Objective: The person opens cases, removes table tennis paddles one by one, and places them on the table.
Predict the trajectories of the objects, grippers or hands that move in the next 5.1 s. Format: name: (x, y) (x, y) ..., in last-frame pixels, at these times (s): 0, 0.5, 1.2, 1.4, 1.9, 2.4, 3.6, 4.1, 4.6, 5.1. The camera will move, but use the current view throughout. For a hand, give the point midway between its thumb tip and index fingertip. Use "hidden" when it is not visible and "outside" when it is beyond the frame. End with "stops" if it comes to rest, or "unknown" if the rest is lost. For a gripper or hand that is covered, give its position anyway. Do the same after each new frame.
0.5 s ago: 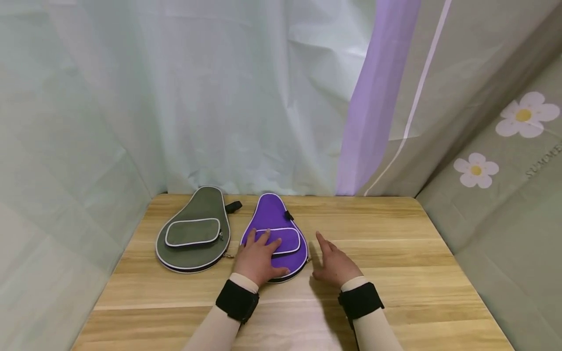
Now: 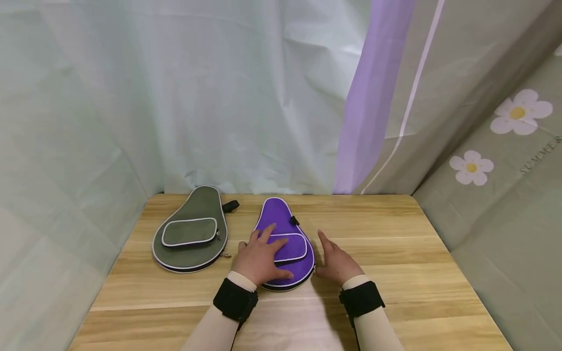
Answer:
right hand: (309, 252) (304, 260) (306, 267) (307, 268) (312, 268) (312, 269) (310, 283) (308, 290) (305, 298) (306, 297)

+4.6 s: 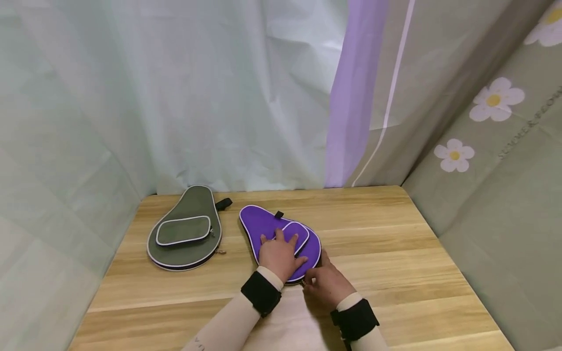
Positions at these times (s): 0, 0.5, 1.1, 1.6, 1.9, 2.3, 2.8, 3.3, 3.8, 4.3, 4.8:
left hand: (292, 248) (281, 254) (285, 256) (288, 253) (291, 250) (293, 246) (272, 251) (275, 252) (273, 250) (278, 260) (286, 257)

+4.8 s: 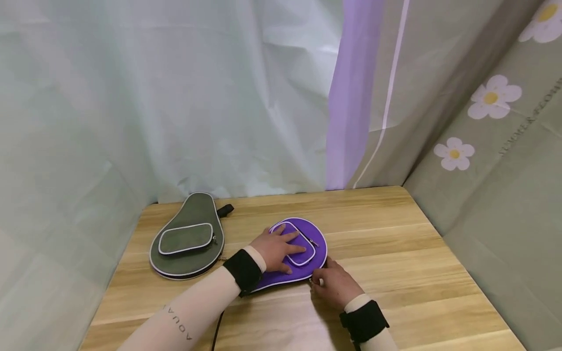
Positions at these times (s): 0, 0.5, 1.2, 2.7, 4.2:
left hand: (290, 261) (293, 256) (292, 251) (293, 277) (285, 261)
right hand: (306, 287) (307, 287) (303, 291) (302, 300) (300, 309)

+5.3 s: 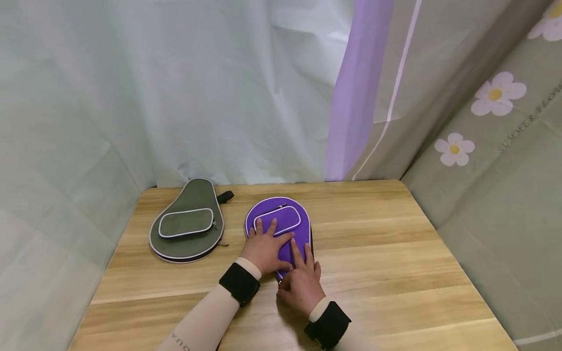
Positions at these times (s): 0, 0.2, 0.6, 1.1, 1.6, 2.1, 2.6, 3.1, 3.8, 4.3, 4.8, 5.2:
purple paddle case: (281, 237) (281, 236) (282, 239) (286, 252) (287, 257) (286, 256) (286, 254) (282, 250) (276, 260) (261, 262) (253, 267) (253, 267)
left hand: (283, 251) (283, 251) (283, 254) (284, 269) (288, 273) (311, 287) (310, 290) (301, 282) (273, 280) (250, 290) (249, 292) (255, 279)
right hand: (270, 296) (270, 296) (283, 277) (304, 265) (301, 270) (302, 268) (301, 272) stops

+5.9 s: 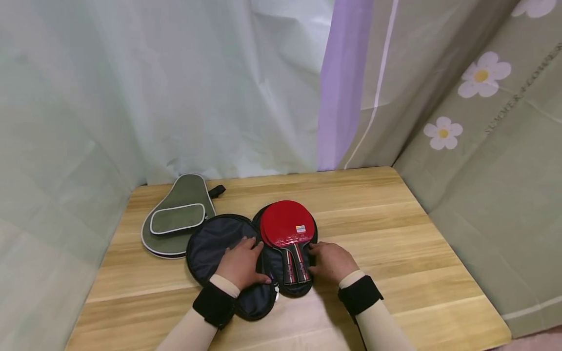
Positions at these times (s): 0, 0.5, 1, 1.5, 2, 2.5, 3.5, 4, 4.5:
purple paddle case: (254, 257) (264, 256) (269, 253) stops
red paddle with white sticker: (291, 232) (291, 232) (291, 232) (306, 225) (309, 225) (308, 225) (345, 209) (368, 202) (379, 197)
left hand: (256, 264) (267, 260) (270, 257) unknown
right hand: (298, 261) (308, 261) (306, 254) (303, 259) (308, 258) (310, 257) (343, 239) (361, 229) (370, 219)

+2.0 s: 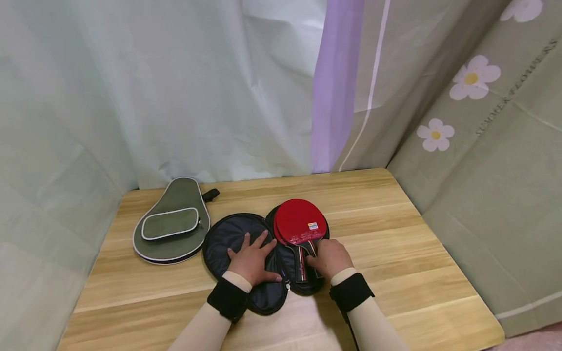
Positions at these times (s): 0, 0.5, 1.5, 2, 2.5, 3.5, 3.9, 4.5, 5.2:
red paddle with white sticker: (303, 229) (302, 229) (340, 212) (362, 204) (373, 198) (380, 191) stops
right hand: (304, 260) (305, 259) (338, 241) (356, 230) (365, 220) (375, 212) (376, 212) (363, 206) (292, 251)

